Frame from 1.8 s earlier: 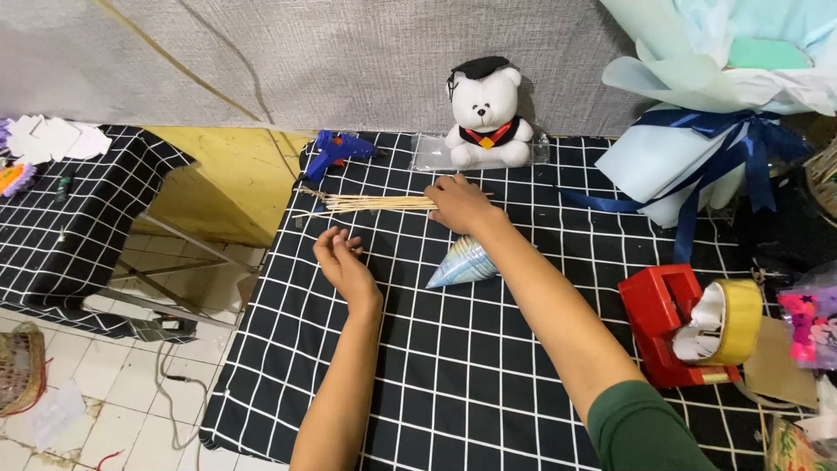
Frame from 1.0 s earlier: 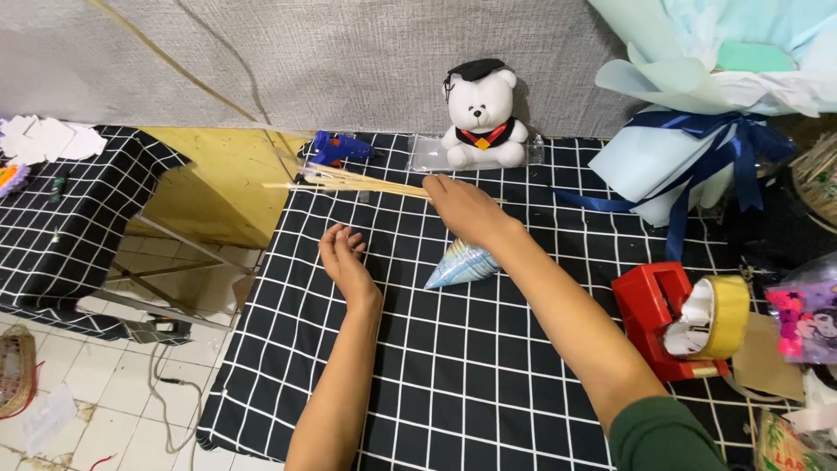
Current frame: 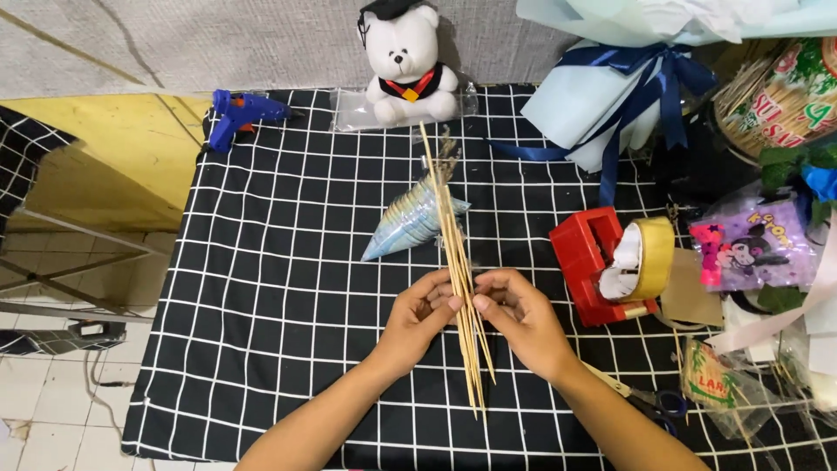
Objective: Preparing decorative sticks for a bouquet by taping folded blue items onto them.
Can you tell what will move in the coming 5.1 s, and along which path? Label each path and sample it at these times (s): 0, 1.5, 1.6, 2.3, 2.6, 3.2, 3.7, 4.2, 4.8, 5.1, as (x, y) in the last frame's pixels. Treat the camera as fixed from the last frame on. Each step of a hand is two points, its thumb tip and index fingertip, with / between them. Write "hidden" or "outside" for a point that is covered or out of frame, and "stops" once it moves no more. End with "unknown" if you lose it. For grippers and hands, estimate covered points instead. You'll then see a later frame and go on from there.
bundle of bamboo skewers: (456, 266) (344, 244) (331, 278) stops
single bamboo skewer: hidden (501, 315) (498, 316) (473, 328) (460, 322) (463, 349) (455, 333) (454, 331) (444, 330) (451, 334)
left hand: (459, 301)/(467, 271) (368, 256)/(347, 239) (430, 282)/(430, 261) (477, 318)/(488, 307) (468, 316)/(486, 311) (473, 312)/(485, 328) (469, 327)/(486, 320) (467, 328)/(479, 323) (453, 326)/(464, 322) (469, 326)/(488, 333)
right hand: (477, 303)/(473, 285) (499, 318)/(494, 313) (494, 321)/(490, 315) (486, 316)/(479, 297) (490, 307)/(482, 302) (501, 295)/(498, 287) (535, 332)/(507, 287) (512, 307)/(506, 302) (498, 313)/(491, 304) (509, 300)/(504, 294)

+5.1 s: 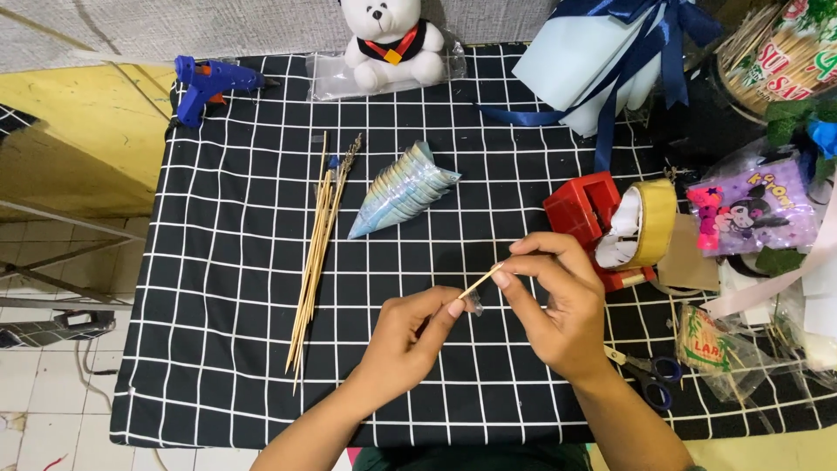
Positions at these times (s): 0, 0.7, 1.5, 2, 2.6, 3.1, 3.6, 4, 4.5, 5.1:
single bamboo skewer: (442, 311) (428, 309) (398, 302) (408, 305) (412, 332) (414, 313) (416, 306) (419, 311) (429, 312) (426, 312)
roll of yellowish clear tape: (636, 226) (636, 226) (636, 226) (636, 226) (675, 211) (652, 223) stops
left hand: (461, 303)/(481, 309) (442, 302)/(456, 288) (420, 293)/(433, 285) (432, 298)/(444, 284) (435, 323)/(443, 315) (436, 293)/(452, 295) (435, 297)/(448, 292) (439, 301)/(450, 294) (446, 298)/(446, 277) (447, 309)/(449, 307)
right hand: (503, 274)/(497, 268) (512, 278)/(513, 285) (539, 256)/(539, 262) (495, 264)/(489, 265) (571, 245)/(558, 230) (494, 261)/(497, 273) (485, 277)/(473, 289) (486, 286)/(457, 283) (468, 294)/(456, 295) (460, 299)/(450, 303)

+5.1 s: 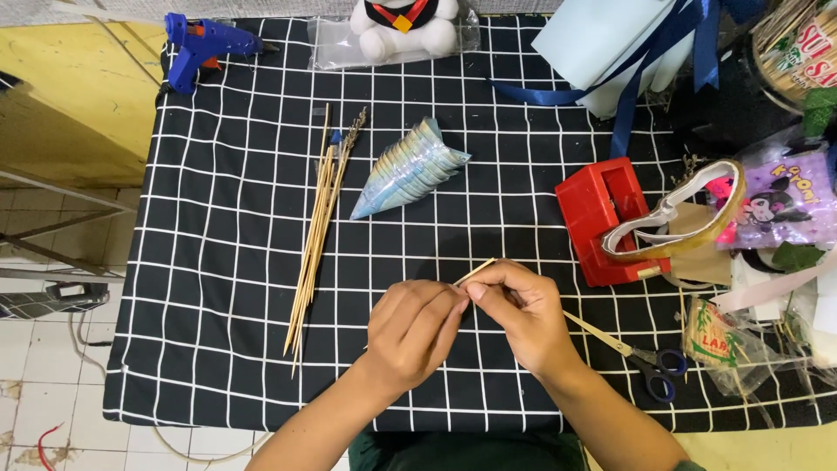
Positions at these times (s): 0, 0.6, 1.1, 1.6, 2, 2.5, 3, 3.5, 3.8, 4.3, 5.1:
single bamboo skewer: (434, 300) (428, 310) (436, 311) (437, 308) (465, 306) (467, 323) (479, 318) (476, 313) (458, 302) (465, 307) (459, 313)
left hand: (457, 297)/(460, 295) (426, 270)/(430, 270) (444, 280)/(441, 270) (441, 281)/(436, 270) (418, 280)/(421, 276) (415, 274)/(420, 275) (406, 274)/(404, 262) (444, 290)/(449, 275) (434, 280)/(442, 283) (449, 298)/(455, 294) (452, 295)/(460, 302)
right hand: (470, 287)/(459, 291) (491, 286)/(484, 292) (444, 295)/(453, 287) (447, 286)/(447, 295) (456, 300)/(437, 303) (460, 307)/(441, 319) (461, 304)/(450, 298) (466, 301)/(455, 301) (472, 291)/(465, 259) (469, 295)/(451, 288) (470, 297)/(455, 301)

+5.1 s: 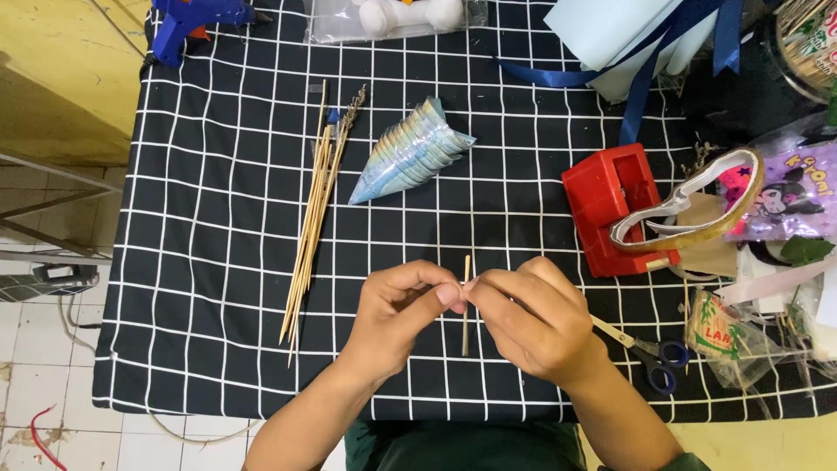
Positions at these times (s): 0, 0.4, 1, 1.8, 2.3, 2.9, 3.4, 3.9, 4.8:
single bamboo skewer: (466, 306) (481, 318) (462, 298) (460, 308) (466, 330) (457, 293) (461, 310) (461, 310) (466, 300)
left hand: (458, 288)/(466, 294) (458, 283)/(467, 292) (424, 265)/(441, 270) (445, 282)/(441, 278) (424, 276)/(425, 282) (443, 266)/(454, 265) (447, 265)/(458, 257) (451, 265)/(458, 256) (463, 283)/(467, 260)
right hand: (477, 290)/(461, 294) (484, 288)/(469, 294) (452, 286)/(450, 279) (453, 305)/(453, 297) (457, 310)/(455, 323) (463, 292)/(442, 283) (654, 368)/(645, 338) (671, 326)/(636, 290) (653, 380)/(642, 331)

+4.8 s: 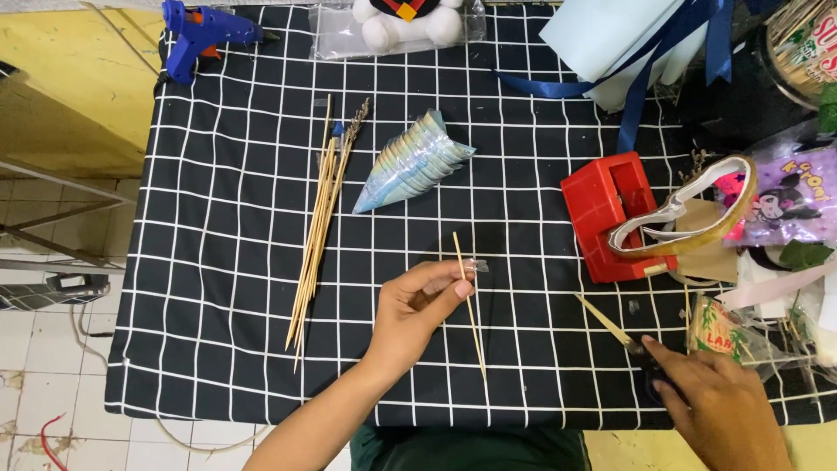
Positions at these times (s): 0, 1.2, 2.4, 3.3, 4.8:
scissors with dark handles: (632, 345) (488, 340) (497, 353) (581, 315) (592, 336)
left hand: (468, 290)/(470, 267) (458, 304)/(456, 295) (459, 303)/(459, 294) (458, 297)/(461, 269) (317, 219)/(309, 220)
right hand: (660, 386)/(647, 337) (495, 389)/(498, 339) (498, 403)/(501, 340) (585, 359)/(584, 319) (475, 241)/(475, 242)

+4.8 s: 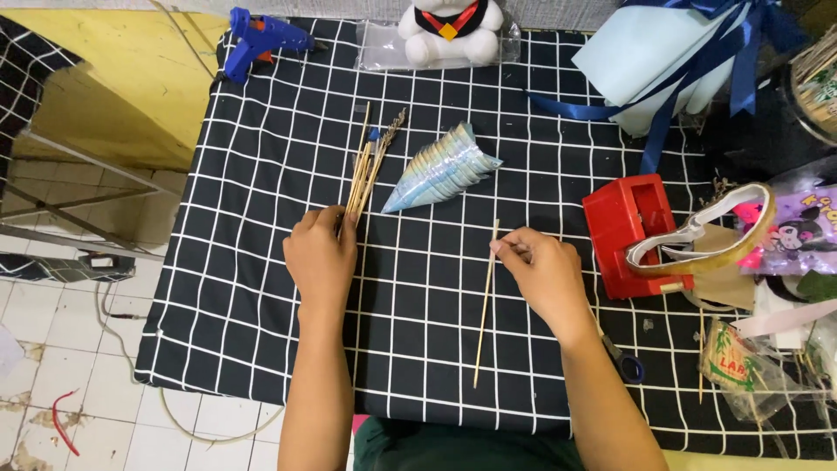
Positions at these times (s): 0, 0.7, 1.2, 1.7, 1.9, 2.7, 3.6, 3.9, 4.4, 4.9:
bundle of bamboo skewers: (349, 220) (357, 220) (347, 221) (354, 222) (364, 219) (380, 232) (378, 210) (354, 205) (341, 210) (342, 226)
single bamboo skewer: hidden hidden hidden hidden hidden (394, 259) (421, 256) (440, 249) (486, 284) (512, 326)
scissors with dark handles: (607, 344) (598, 316) (593, 314) (599, 329) stops
left hand: (351, 213)/(343, 214) (335, 216)/(341, 203) (330, 221)/(336, 198) (342, 219)/(346, 199) (355, 220)/(355, 200) (381, 215)/(380, 206) (365, 212)/(369, 203) (345, 220)/(343, 199) (349, 209)/(355, 189) (477, 292)/(478, 272)
right hand: (498, 245)/(498, 247) (600, 318)/(607, 304) (587, 330)/(592, 311) (513, 328)/(506, 306) (422, 261)/(416, 251) (389, 219)/(390, 211) (407, 220)/(395, 208) (422, 219)/(410, 209) (478, 272)/(463, 255) (511, 323)/(494, 313)

